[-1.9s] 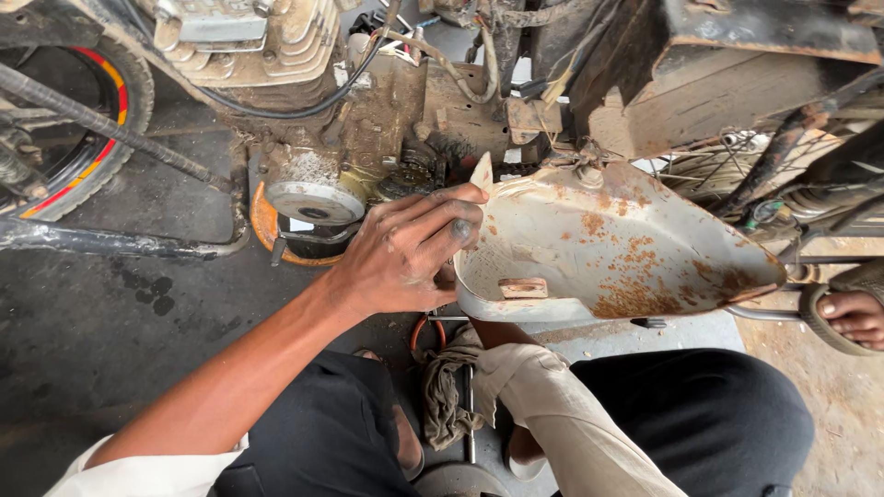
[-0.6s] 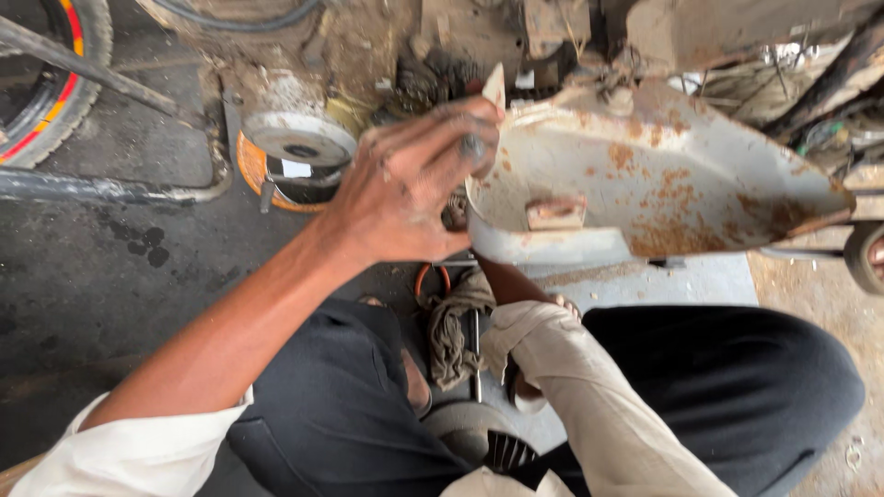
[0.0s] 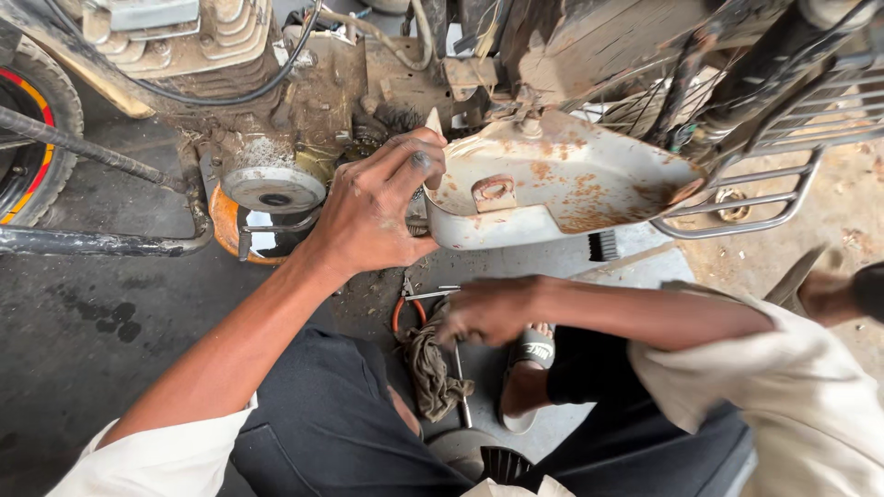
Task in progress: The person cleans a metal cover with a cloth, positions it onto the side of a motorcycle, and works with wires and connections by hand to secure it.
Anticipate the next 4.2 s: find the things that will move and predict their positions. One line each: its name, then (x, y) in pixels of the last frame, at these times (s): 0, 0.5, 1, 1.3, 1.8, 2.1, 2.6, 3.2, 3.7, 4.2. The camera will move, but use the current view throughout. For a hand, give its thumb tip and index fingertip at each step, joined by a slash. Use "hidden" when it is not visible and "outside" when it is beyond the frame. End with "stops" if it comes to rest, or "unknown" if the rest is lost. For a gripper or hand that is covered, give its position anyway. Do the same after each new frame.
silver metal side cover: (552, 182) (534, 183) (523, 186) (529, 184) (543, 183) (545, 179) (541, 181) (518, 194) (535, 213) (524, 218)
thin copper wire: hidden (601, 360) (555, 324) (594, 187) (651, 186) (669, 173) (555, 219) (469, 155) (478, 199) (456, 203)
left hand: (443, 230)/(435, 174) (440, 228)/(435, 168) (446, 230)/(429, 176) (450, 230)/(432, 172) (448, 229)/(431, 171) (448, 232)/(427, 176) (441, 226)/(427, 171) (441, 231)/(443, 149) (431, 277)/(416, 223) (425, 274)/(425, 216)
right hand: (479, 336)/(459, 343) (624, 221)/(628, 252) (581, 226)/(583, 241) (589, 151)/(596, 162) (667, 92)/(667, 82) (685, 63)/(688, 69) (668, 95)/(641, 110) (519, 81)/(490, 60) (504, 146)/(504, 157) (506, 140)/(476, 144)

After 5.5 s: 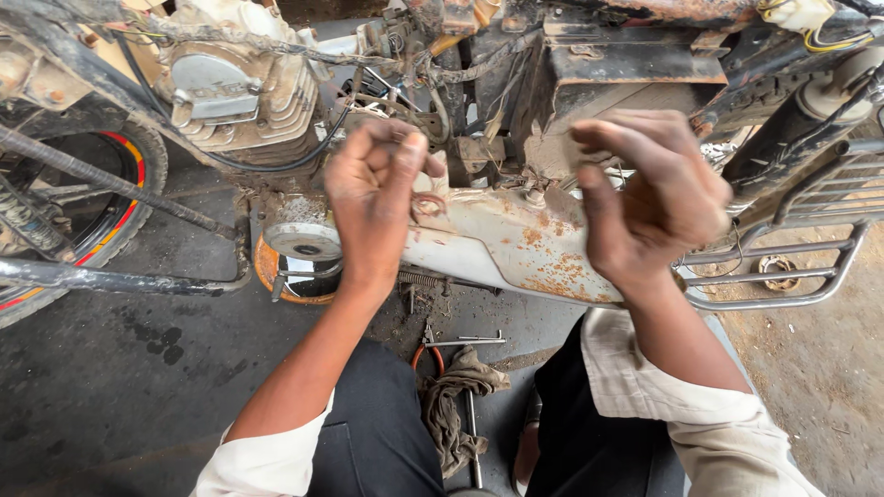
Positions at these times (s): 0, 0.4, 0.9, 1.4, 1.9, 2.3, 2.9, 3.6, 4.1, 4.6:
silver metal side cover: (511, 242) (515, 231) (469, 178) (520, 146) (514, 132) (527, 131) (524, 141) (519, 141) (513, 129) (516, 130)
thin copper wire: (431, 203) (402, 159) (392, 13) outside outside outside outside outside outside outside
left hand: (421, 139)/(421, 138) (384, 121)/(382, 124) (394, 36)/(394, 57) outside/(383, 6) outside outside outside outside outside outside
right hand: (571, 150)/(583, 120) (632, 177)/(642, 162) (453, 184)/(451, 137) outside outside (502, 10)/outside (470, 17)/outside outside outside unknown

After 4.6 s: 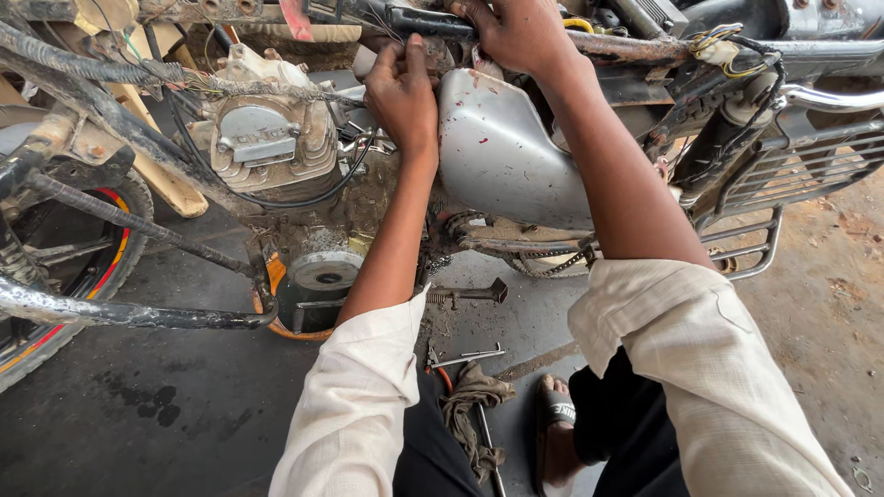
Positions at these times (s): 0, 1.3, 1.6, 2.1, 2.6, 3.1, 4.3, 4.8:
silver metal side cover: (518, 159) (533, 165) (527, 166) (542, 168) (531, 178) (522, 181) (551, 152) (565, 141)
thin copper wire: (391, 30) (404, 52) (400, 48) (416, 51) (412, 39) (420, 39) (399, 32) (401, 23)
left hand: (413, 36)/(423, 61) (420, 67)/(430, 76) (421, 58)/(429, 73) (428, 60)/(428, 76) (429, 51)/(431, 73) (436, 57)/(433, 82) (404, 45)/(407, 90) (407, 43)/(412, 85)

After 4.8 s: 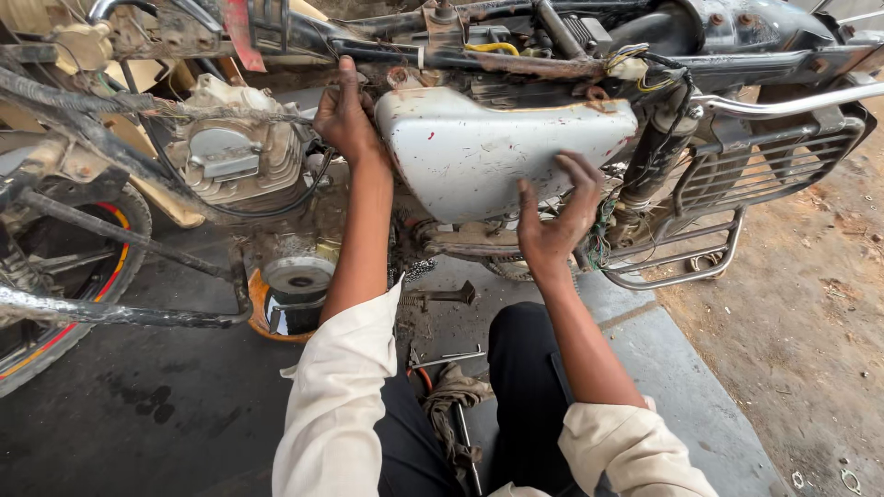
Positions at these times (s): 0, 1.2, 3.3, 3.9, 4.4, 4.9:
silver metal side cover: (497, 152) (466, 147) stops
thin copper wire: (336, 48) (325, 51) (379, 58) (384, 46) (367, 36) (339, 34)
left hand: (342, 67)/(352, 106) (338, 74)/(347, 120) (357, 117)/(364, 112) (364, 105)/(361, 127) (353, 45)/(361, 82) (376, 63)/(374, 84)
right hand: (530, 178)/(566, 159) (349, 6)/outside unknown

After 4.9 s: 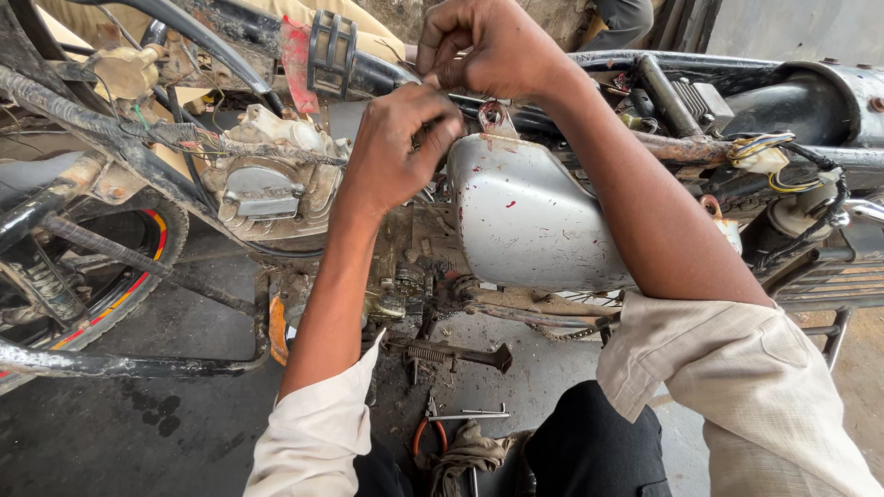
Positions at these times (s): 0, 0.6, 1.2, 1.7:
thin copper wire: (421, 76) (425, 84) (421, 87) (415, 99)
left hand: (455, 116)/(449, 132) (448, 129)/(447, 119) (445, 140)/(446, 129) (455, 131)/(448, 132)
right hand: (440, 76)/(425, 66) (435, 84)/(423, 75) (430, 57)/(429, 51) unknown

